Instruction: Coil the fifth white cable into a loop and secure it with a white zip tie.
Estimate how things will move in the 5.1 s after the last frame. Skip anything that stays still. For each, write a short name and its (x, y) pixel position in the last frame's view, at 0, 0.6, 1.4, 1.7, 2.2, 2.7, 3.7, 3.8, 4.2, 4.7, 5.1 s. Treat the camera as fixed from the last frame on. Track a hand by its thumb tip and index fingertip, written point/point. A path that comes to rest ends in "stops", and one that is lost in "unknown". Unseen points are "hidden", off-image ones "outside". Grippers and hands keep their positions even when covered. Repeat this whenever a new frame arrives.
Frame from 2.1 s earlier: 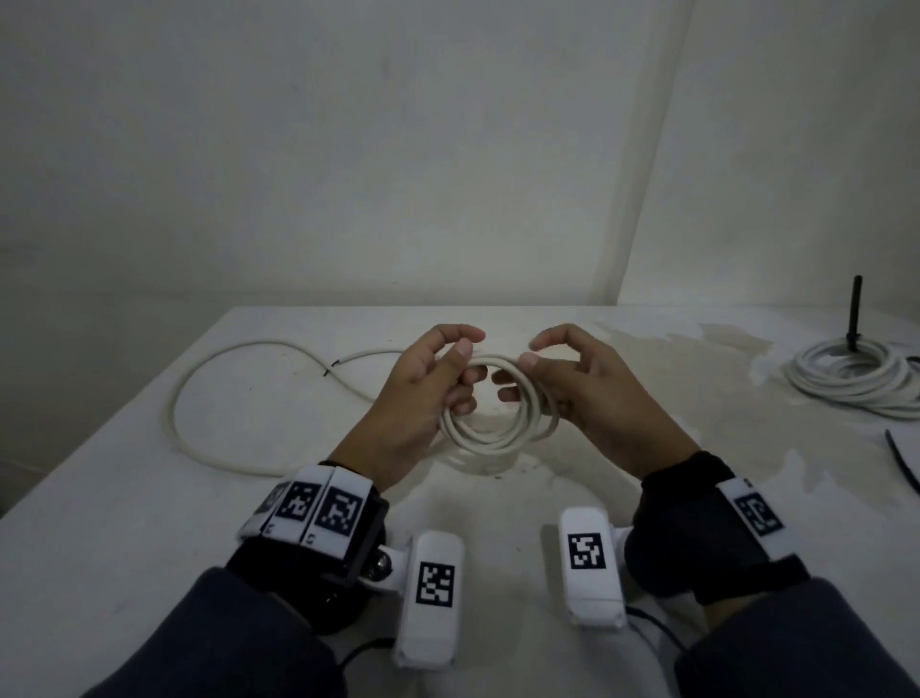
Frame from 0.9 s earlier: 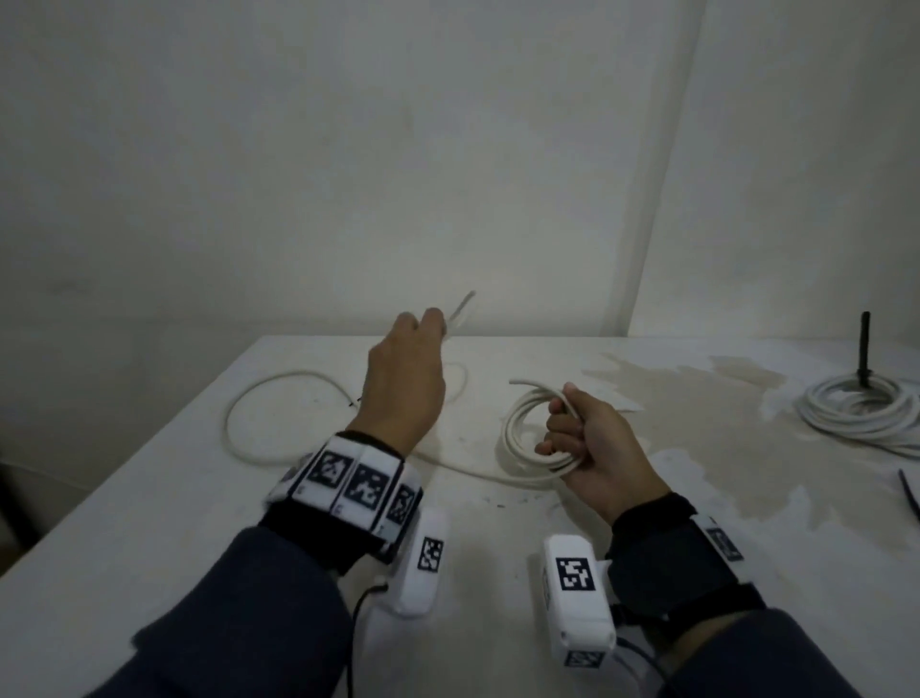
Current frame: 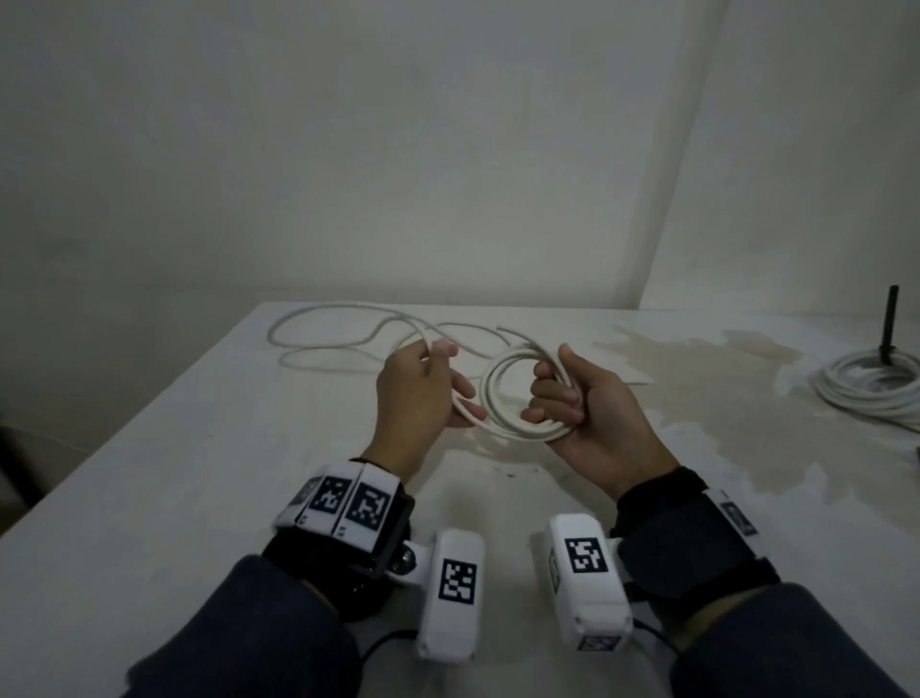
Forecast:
white cable: (526, 391) (516, 413) (505, 431) (501, 431) (492, 458) (470, 473) (389, 367) (407, 378) (421, 404) (448, 380) (461, 393)
left hand: (436, 339)/(456, 351) (472, 341)/(509, 334) (495, 369)/(514, 368) (500, 375)/(500, 388) (508, 399)/(524, 407) (485, 413)/(513, 425) (356, 330)/(376, 318) (383, 328)/(404, 323) (408, 337)/(441, 336) (407, 327)/(437, 317) (424, 340)/(454, 329)
right hand: (557, 344)/(542, 372) (530, 356)/(516, 393) (504, 376)/(513, 383) (501, 376)/(497, 355) (515, 413)/(517, 397) (506, 407)/(514, 375) (589, 405)/(595, 402) (552, 398)/(554, 373) (442, 362)/(465, 397) (487, 348)/(452, 355) (493, 372)/(469, 342)

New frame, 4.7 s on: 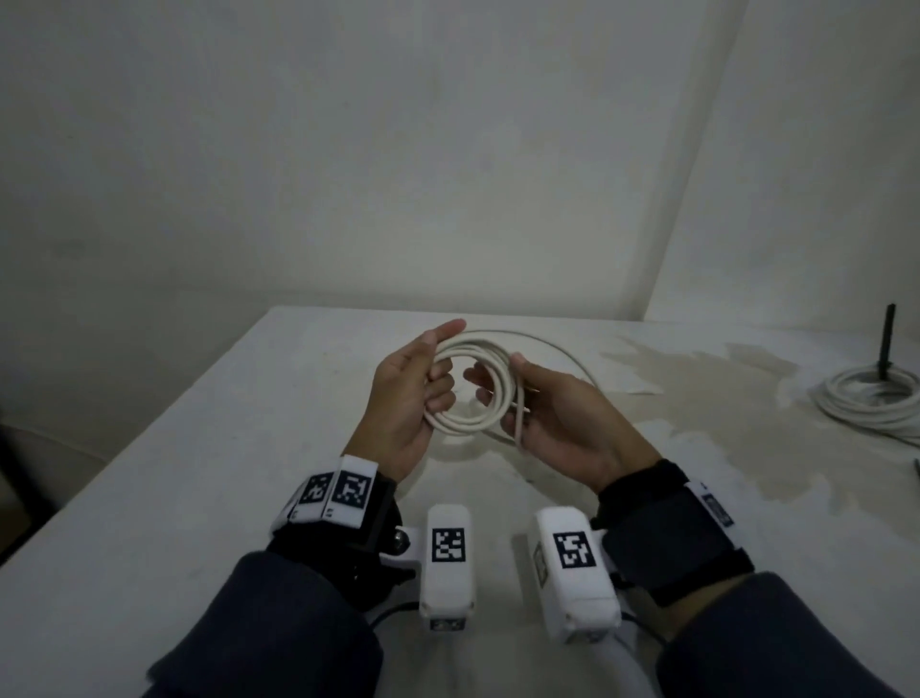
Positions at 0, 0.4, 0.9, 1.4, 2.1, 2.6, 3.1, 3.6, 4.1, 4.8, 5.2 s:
white cable: (471, 387) (485, 400) (506, 410) (563, 353) (535, 385) (553, 385) (536, 383) (500, 436) (505, 464) (508, 430) (461, 403)
left hand: (433, 335)/(462, 326) (449, 348)/(478, 338) (472, 345)/(499, 341) (543, 413)/(561, 500) (421, 368)/(413, 380) (425, 326)/(450, 334) (406, 352)/(439, 358) (408, 346)/(416, 349) (504, 391)/(523, 385) (517, 360)/(501, 395) (474, 346)/(450, 380)
right hand: (510, 357)/(476, 364) (517, 380)/(494, 351) (518, 339)/(513, 390) (612, 318)/(594, 350) (586, 342)/(570, 374) (617, 353)/(594, 377) (578, 332)/(568, 371) (496, 372)/(506, 419) (484, 404)/(477, 409) (510, 355)/(494, 374) (526, 332)/(513, 357)

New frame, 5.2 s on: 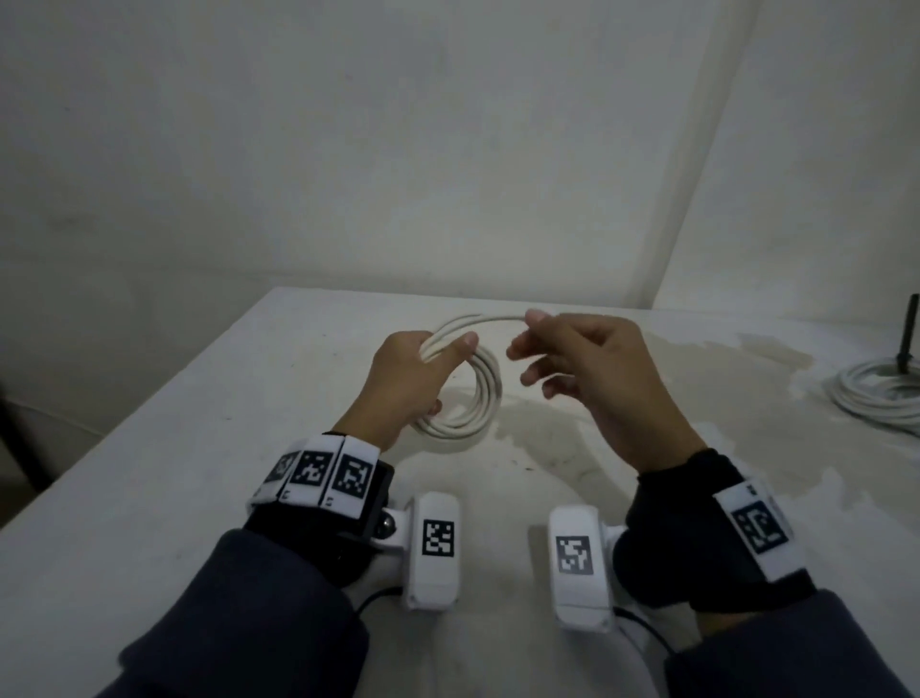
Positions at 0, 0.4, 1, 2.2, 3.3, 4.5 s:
white cable: (459, 386) (467, 397) (472, 382) (509, 373) (526, 369) (506, 392)
left hand: (475, 328)/(448, 362) (496, 349)/(464, 376) (483, 332)/(465, 359) (481, 312)/(500, 360) (480, 331)/(494, 313) (481, 340)/(499, 338)
right hand: (528, 312)/(514, 339) (549, 332)/(542, 341) (522, 373)/(517, 384) (550, 303)/(526, 356) (578, 312)/(552, 357) (533, 328)/(514, 350)

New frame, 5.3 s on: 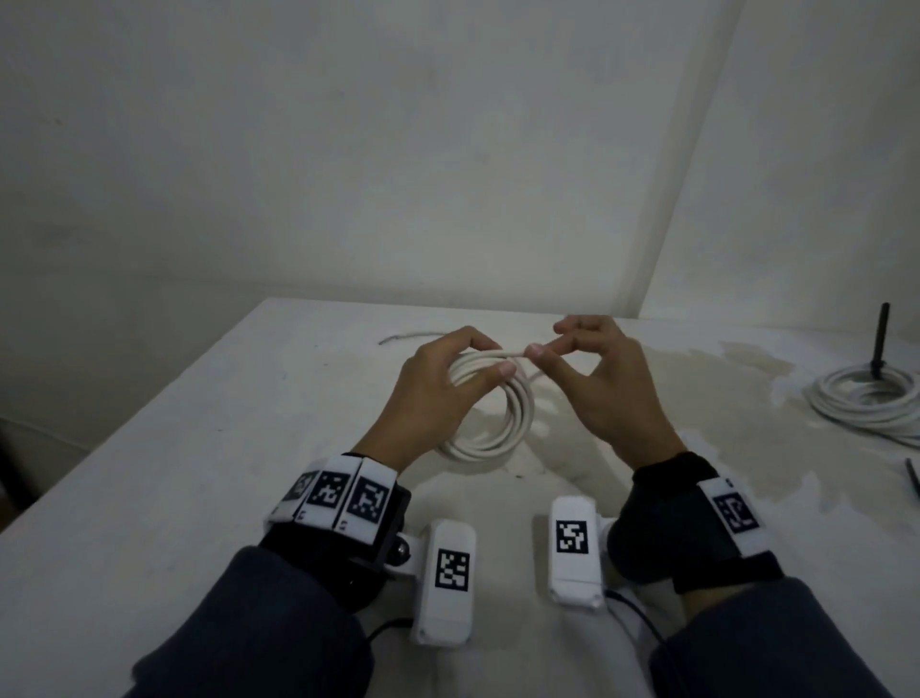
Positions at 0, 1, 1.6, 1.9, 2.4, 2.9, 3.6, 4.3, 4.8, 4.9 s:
white cable: (486, 404) (487, 397) (476, 396) (492, 389) (517, 381) (527, 356) (532, 375) (494, 389) (487, 402) (490, 405)
left hand: (512, 360)/(499, 362) (485, 334)/(490, 330) (466, 333)/(477, 349) (467, 335)/(483, 343) (461, 331)/(508, 366) (481, 382)/(489, 369) (456, 342)/(474, 336) (458, 335)/(486, 322) (467, 344)/(500, 330) (469, 342)/(502, 334)
right hand: (527, 349)/(535, 359) (525, 344)/(515, 351) (507, 346)/(499, 350) (508, 345)/(505, 330) (549, 329)/(554, 331) (578, 326)/(584, 336) (577, 344)/(587, 354) (528, 350)/(535, 351) (513, 354)/(521, 354) (516, 353)/(519, 349)

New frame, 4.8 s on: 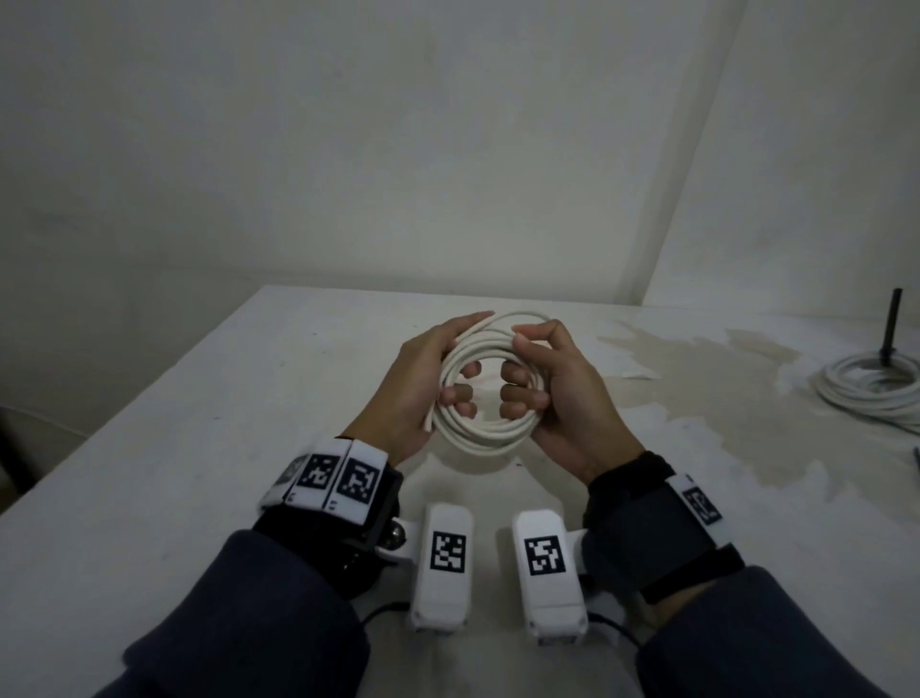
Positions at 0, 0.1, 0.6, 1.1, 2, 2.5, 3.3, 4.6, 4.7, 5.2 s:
white cable: (487, 389) (489, 391) (485, 392) (489, 394) (501, 421) (465, 375) (454, 356) (507, 345) (513, 342) (565, 321)
left hand: (467, 329)/(500, 315) (468, 328)/(503, 319) (480, 320)/(492, 331) (480, 318)/(493, 334) (515, 346)/(512, 378) (443, 307)/(470, 311) (416, 296)/(445, 302) (443, 299)/(477, 306) (450, 305)/(481, 323) (490, 375)/(497, 375)
right hand: (513, 340)/(522, 339) (517, 338)/(520, 334) (508, 330)/(499, 337) (515, 321)/(504, 335) (575, 311)/(565, 318) (563, 319)/(570, 357) (502, 336)/(499, 344) (549, 308)/(533, 321) (561, 304)/(545, 320) (621, 305)/(606, 310)

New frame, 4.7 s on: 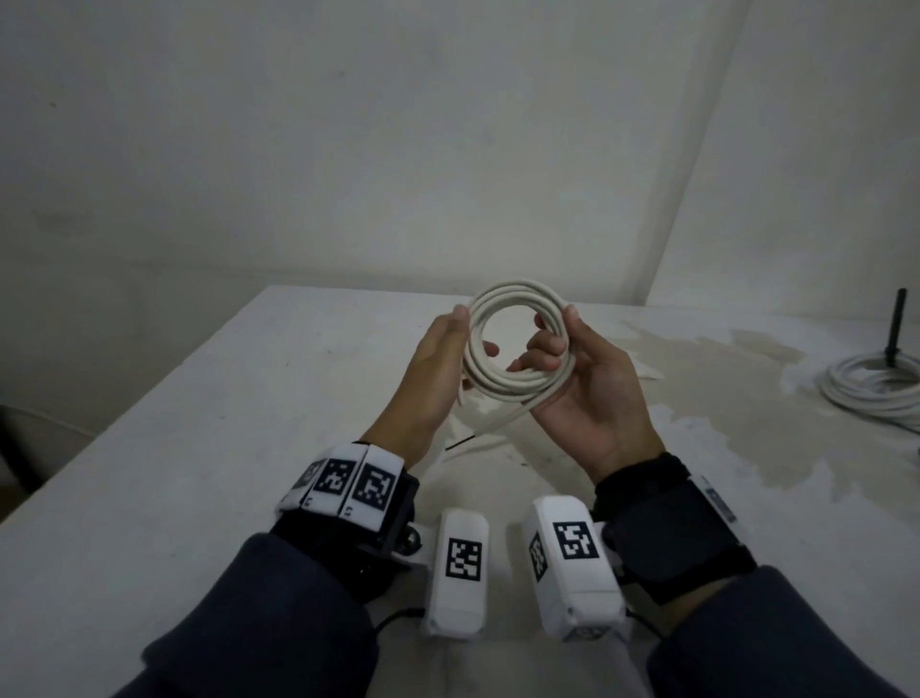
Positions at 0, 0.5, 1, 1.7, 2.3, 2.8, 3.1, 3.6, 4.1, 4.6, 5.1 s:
white cable: (519, 343) (571, 322) (533, 326) (486, 336) (495, 363) (493, 369) (489, 373) (486, 401) (486, 401) (493, 404) (496, 409)
left hand: (456, 306)/(486, 324) (495, 375)/(503, 375) (484, 331)/(491, 332) (436, 317)/(471, 320) (456, 330)/(480, 341) (463, 328)/(481, 334) (465, 325)/(473, 340) (472, 344)/(481, 361) (456, 314)/(476, 354) (477, 341)/(491, 355) (483, 358)/(492, 358)
right hand: (567, 305)/(551, 320) (627, 306)/(611, 310) (587, 313)/(565, 317) (528, 344)/(503, 334) (535, 328)/(521, 304) (523, 331)/(495, 309) (518, 336)/(492, 312) (499, 358)/(481, 320) (498, 365)/(490, 360) (505, 357)/(503, 357) (510, 362)/(490, 355)

